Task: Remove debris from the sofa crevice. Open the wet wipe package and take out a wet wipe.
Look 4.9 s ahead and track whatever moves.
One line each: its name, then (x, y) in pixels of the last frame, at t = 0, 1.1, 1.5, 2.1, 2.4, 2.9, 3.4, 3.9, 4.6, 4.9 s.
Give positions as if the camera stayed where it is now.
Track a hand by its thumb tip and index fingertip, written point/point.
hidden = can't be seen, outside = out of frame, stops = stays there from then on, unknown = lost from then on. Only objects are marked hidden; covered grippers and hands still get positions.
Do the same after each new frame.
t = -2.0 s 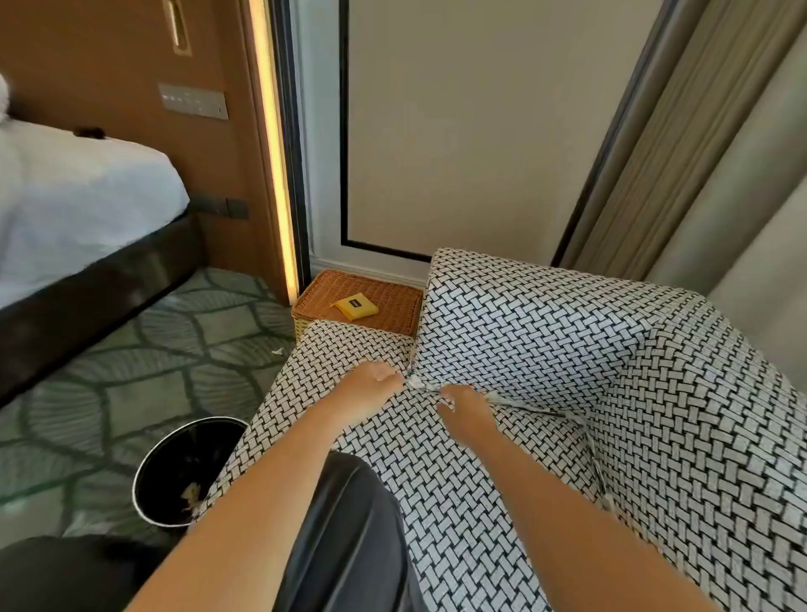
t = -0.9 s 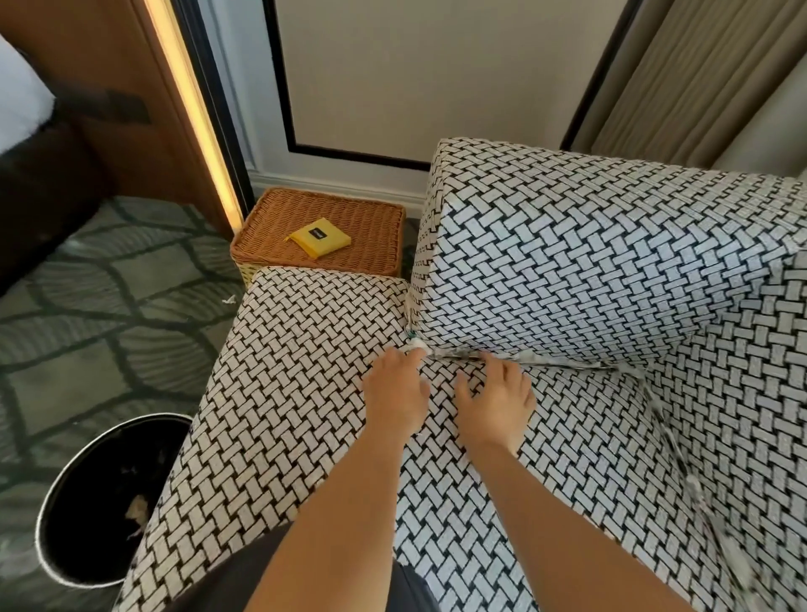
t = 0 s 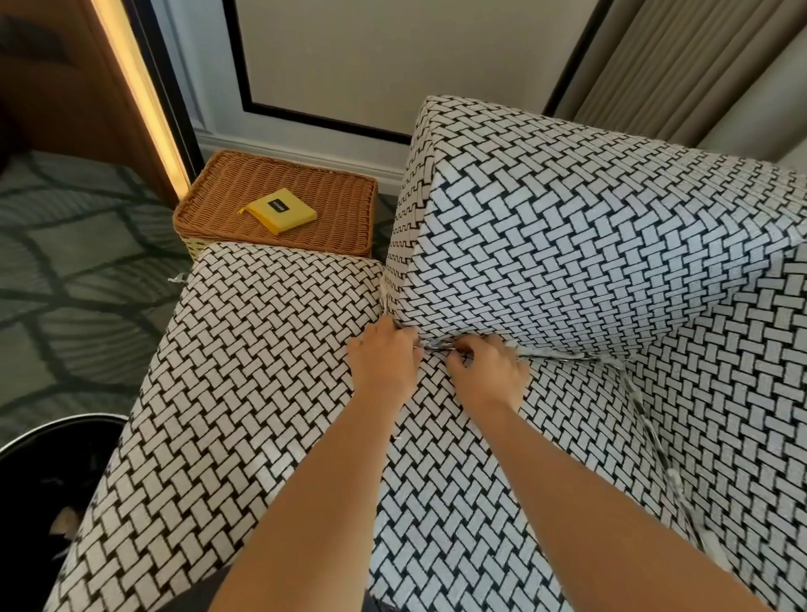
yellow zippered coin pouch: (280, 211) (280, 211) (280, 211) (280, 211) (280, 211) (280, 207) (264, 209) (292, 271) (514, 569) outside
left hand: (420, 342)/(415, 336) (391, 386)/(397, 406) (329, 373)/(330, 380) (261, 346)/(274, 365) (186, 269)/(196, 298) (194, 231)/(207, 252) (200, 236)/(209, 257) (278, 309)/(282, 328) (514, 527)/(497, 554) (498, 544)/(483, 523)
right hand: (455, 347)/(464, 334) (392, 408)/(388, 407) (326, 386)/(321, 395) (270, 346)/(273, 363) (249, 245)/(256, 235) (275, 241)/(276, 229) (277, 220)/(291, 218) (328, 273)/(326, 276) (539, 537)/(527, 524) outside/(539, 599)

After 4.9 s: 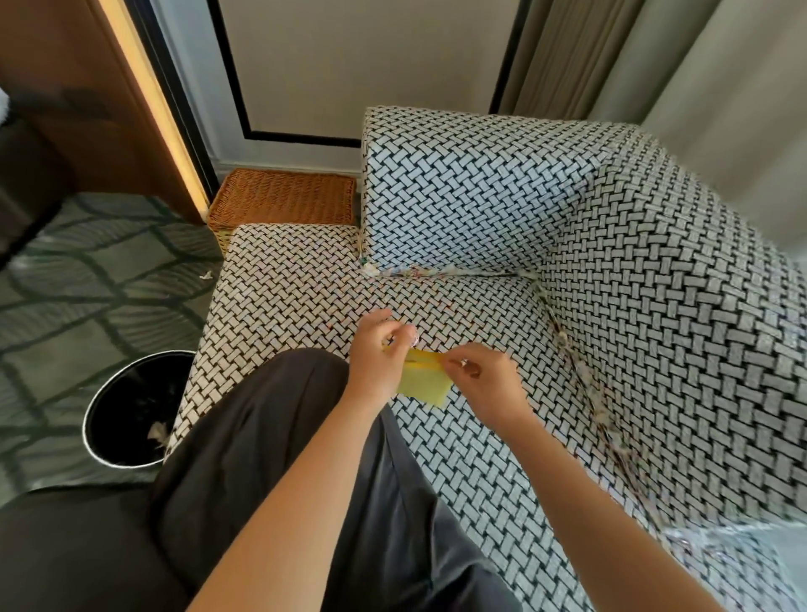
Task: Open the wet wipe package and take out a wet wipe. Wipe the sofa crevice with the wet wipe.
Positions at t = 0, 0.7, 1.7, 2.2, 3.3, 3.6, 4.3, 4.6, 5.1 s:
yellow zippered coin pouch: (424, 377) (427, 378) (337, 304) (332, 306) (296, 290) stops
small silver coin: hidden hidden (345, 299) (327, 288) hidden hidden hidden hidden hidden
left hand: (409, 323)/(408, 327) (409, 344)/(416, 366) (352, 318)/(334, 270) (350, 333)/(314, 259) (318, 310)/(263, 265) (316, 309)/(264, 268) (317, 309)/(279, 276) stops
right hand: (447, 362)/(439, 358) (415, 358)/(423, 365) (342, 295)/(350, 299) (323, 287)/(328, 292) (350, 242)/(350, 232) (348, 241)/(351, 231) (283, 256)/(284, 262) (328, 227)/(326, 238) (358, 262)/(355, 245)

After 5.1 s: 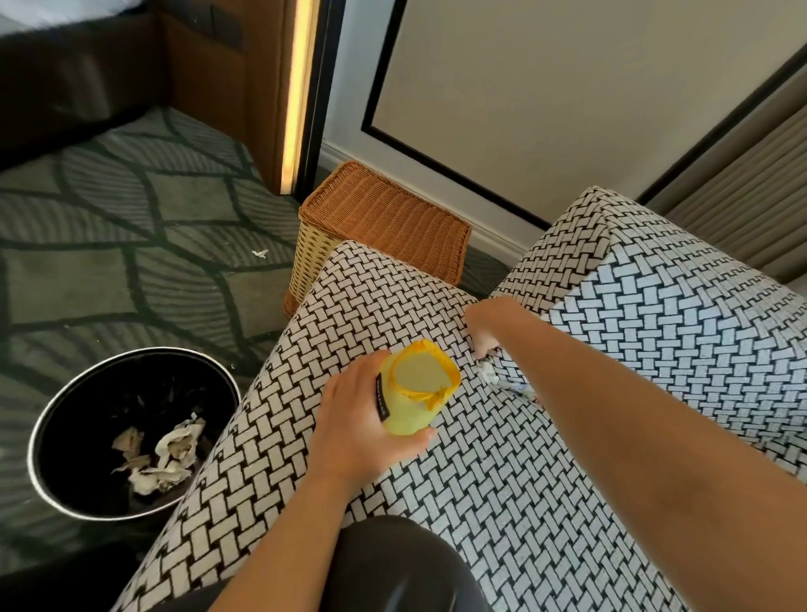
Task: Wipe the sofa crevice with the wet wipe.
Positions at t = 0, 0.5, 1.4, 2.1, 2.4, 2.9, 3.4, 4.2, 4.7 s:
yellow zippered coin pouch: (417, 387) (418, 389) (417, 390) (598, 498) (564, 540) (510, 461) (506, 440) (504, 441) (531, 470)
small silver coin: hidden hidden (477, 396) (639, 471) hidden hidden hidden hidden hidden
small silver coin: hidden hidden hidden hidden hidden hidden hidden (542, 398) (602, 462)
left hand: (434, 429)/(396, 358) (435, 430)/(400, 362) (436, 429)/(399, 359) (630, 562)/(593, 461) (641, 497)/(573, 498) (548, 425)/(486, 418) (514, 387)/(492, 402) (520, 391)/(495, 411) (551, 419)/(533, 443)
right hand: (479, 356)/(478, 330) (482, 359)/(488, 335) (479, 389)/(483, 417) (635, 472)/(646, 513) (600, 507)/(588, 531) (540, 439)/(545, 423) (518, 389)/(523, 394) (543, 410)/(534, 417) (607, 456)/(605, 448)

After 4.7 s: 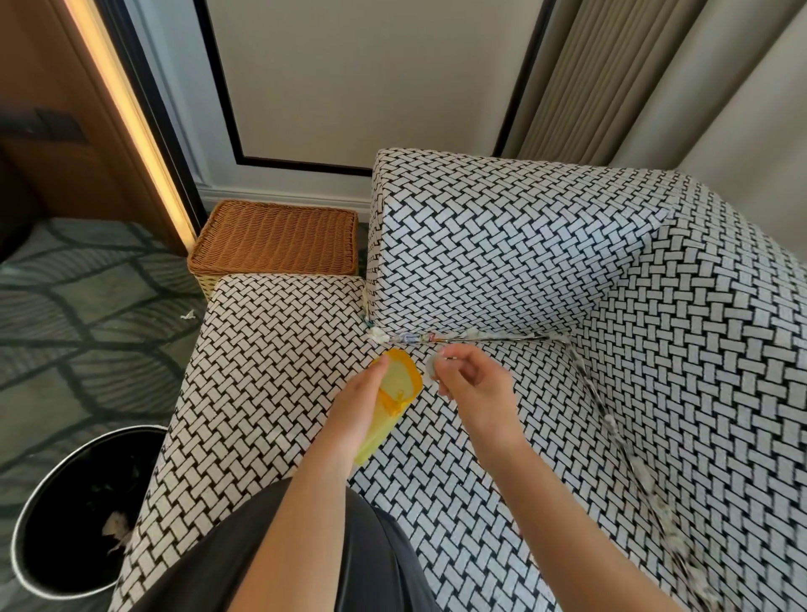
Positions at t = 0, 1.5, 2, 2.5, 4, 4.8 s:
yellow zippered coin pouch: (392, 397) (385, 384) (391, 378) (411, 386) (414, 378) (429, 369)
small silver coin: hidden hidden (432, 338) (430, 363) hidden hidden
left hand: (386, 353)/(396, 376) (374, 338)/(373, 359) (380, 343)/(380, 359) (409, 345)/(409, 354) (411, 338)/(409, 353) (421, 342)/(428, 361)
right hand: (435, 361)/(433, 356) (438, 336)/(443, 335) (433, 335)/(449, 340) (430, 359)/(423, 374) (456, 334)/(463, 336) (466, 334)/(464, 335)

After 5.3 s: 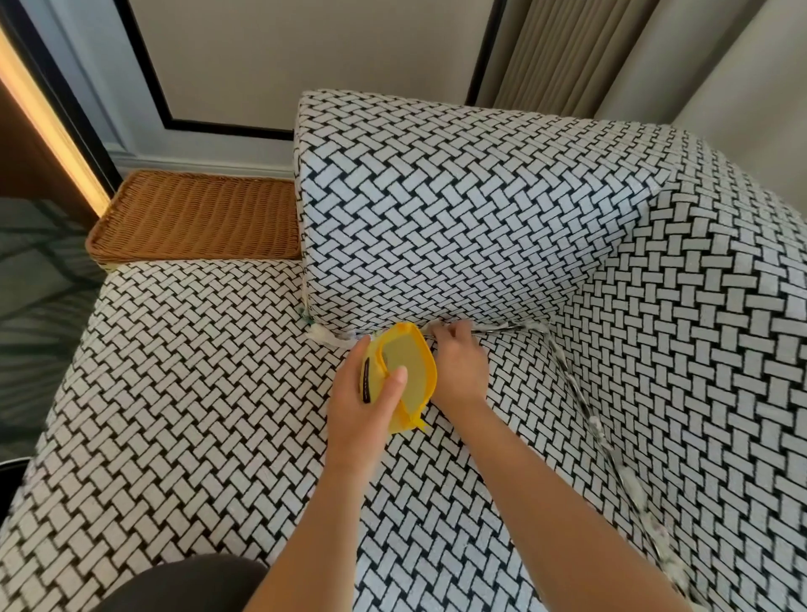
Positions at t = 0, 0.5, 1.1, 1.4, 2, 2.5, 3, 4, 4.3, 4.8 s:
yellow zippered coin pouch: (403, 377) (400, 373) (402, 369) (413, 357) (430, 346) (426, 341) (421, 340) (424, 340) (435, 339) (433, 341)
small silver coin: hidden hidden hidden hidden hidden hidden hidden (460, 319) (445, 312) hidden
left hand: (405, 367)/(375, 331) (395, 356)/(395, 355) (394, 346)/(397, 358) (412, 336)/(408, 339) (432, 326)/(430, 324) (416, 318)/(416, 318) (417, 317)/(409, 313) (417, 313)/(422, 314) (433, 307)/(430, 309) (423, 316)/(423, 320)
right hand: (427, 342)/(434, 321) (425, 333)/(447, 330) (440, 323)/(441, 327) (426, 331)/(427, 319) (465, 293)/(460, 311) (499, 319)/(487, 321) (463, 325)/(455, 318) (472, 305)/(468, 314) (450, 301)/(444, 319) (491, 326)/(488, 319)

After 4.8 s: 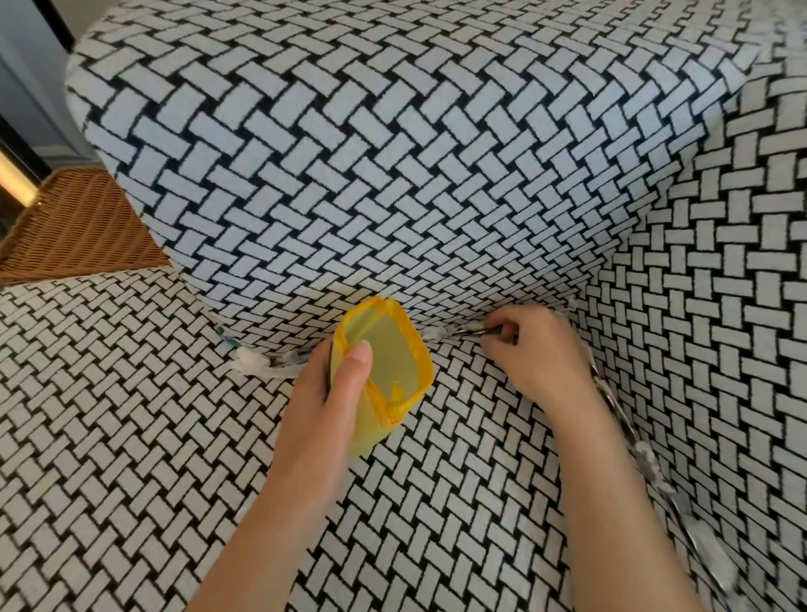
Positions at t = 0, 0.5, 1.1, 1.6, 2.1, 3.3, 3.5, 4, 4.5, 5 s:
left hand: (363, 335)/(371, 336) (357, 346)/(375, 329) (377, 338)/(381, 324) (368, 337)/(377, 327) (359, 344)/(375, 327) (374, 331)/(374, 330) (369, 341)/(358, 322) (376, 333)/(382, 331) (382, 346)/(388, 322) (378, 344)/(387, 319)
right hand: (485, 325)/(481, 314) (472, 327)/(470, 315) (456, 277)/(455, 310) (474, 322)/(467, 316) (457, 326)/(458, 316) (520, 295)/(506, 301) (533, 323)/(538, 305) (515, 317)/(523, 309) (522, 307)/(528, 310) (536, 298)/(533, 306)

